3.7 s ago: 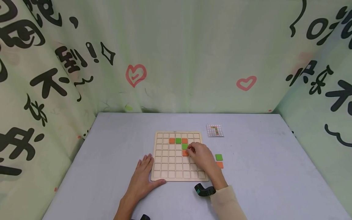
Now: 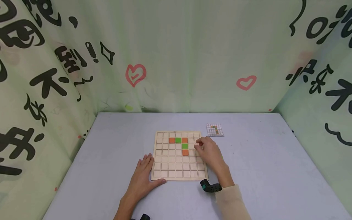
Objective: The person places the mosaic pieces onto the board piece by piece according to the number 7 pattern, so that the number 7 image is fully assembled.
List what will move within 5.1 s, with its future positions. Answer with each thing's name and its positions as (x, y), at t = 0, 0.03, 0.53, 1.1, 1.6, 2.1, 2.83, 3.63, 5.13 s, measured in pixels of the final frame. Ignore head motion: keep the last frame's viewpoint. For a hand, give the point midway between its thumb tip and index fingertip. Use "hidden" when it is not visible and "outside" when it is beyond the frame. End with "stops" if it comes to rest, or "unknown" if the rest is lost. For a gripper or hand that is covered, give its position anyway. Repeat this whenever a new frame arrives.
green square mosaic tile: (219, 157) (219, 157) (219, 157) (219, 157) (219, 156) (219, 152) (217, 149) (211, 148) (203, 147)
right hand: (199, 144) (200, 144) (211, 142) (219, 147) (221, 154) (222, 152) (220, 149) (213, 148) (208, 145)

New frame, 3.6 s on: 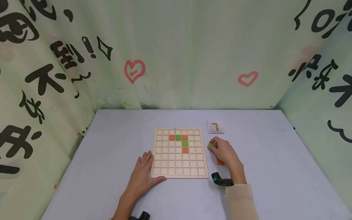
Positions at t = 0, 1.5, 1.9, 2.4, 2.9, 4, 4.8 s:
green square mosaic tile: (211, 145) (203, 144) (195, 148) (188, 153) (186, 157) stops
right hand: (213, 145) (208, 143) (200, 147) (192, 152) stops

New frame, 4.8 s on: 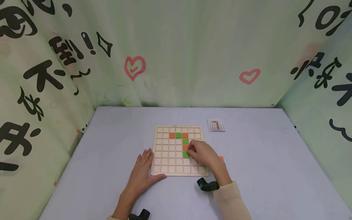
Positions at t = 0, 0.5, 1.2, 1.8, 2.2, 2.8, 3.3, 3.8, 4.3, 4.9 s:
orange square mosaic tile: (222, 159) (222, 159) (222, 159) (222, 159) (222, 159) (219, 157) (216, 150) (210, 149) (200, 152) (191, 157)
right hand: (192, 151) (196, 149) (209, 149) (218, 156) (222, 157) (223, 156) (219, 150) (213, 149) (204, 150) (196, 154)

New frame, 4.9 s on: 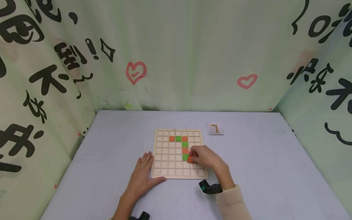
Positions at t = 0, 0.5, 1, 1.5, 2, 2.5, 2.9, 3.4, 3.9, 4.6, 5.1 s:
orange square mosaic tile: (191, 159) (187, 163) stops

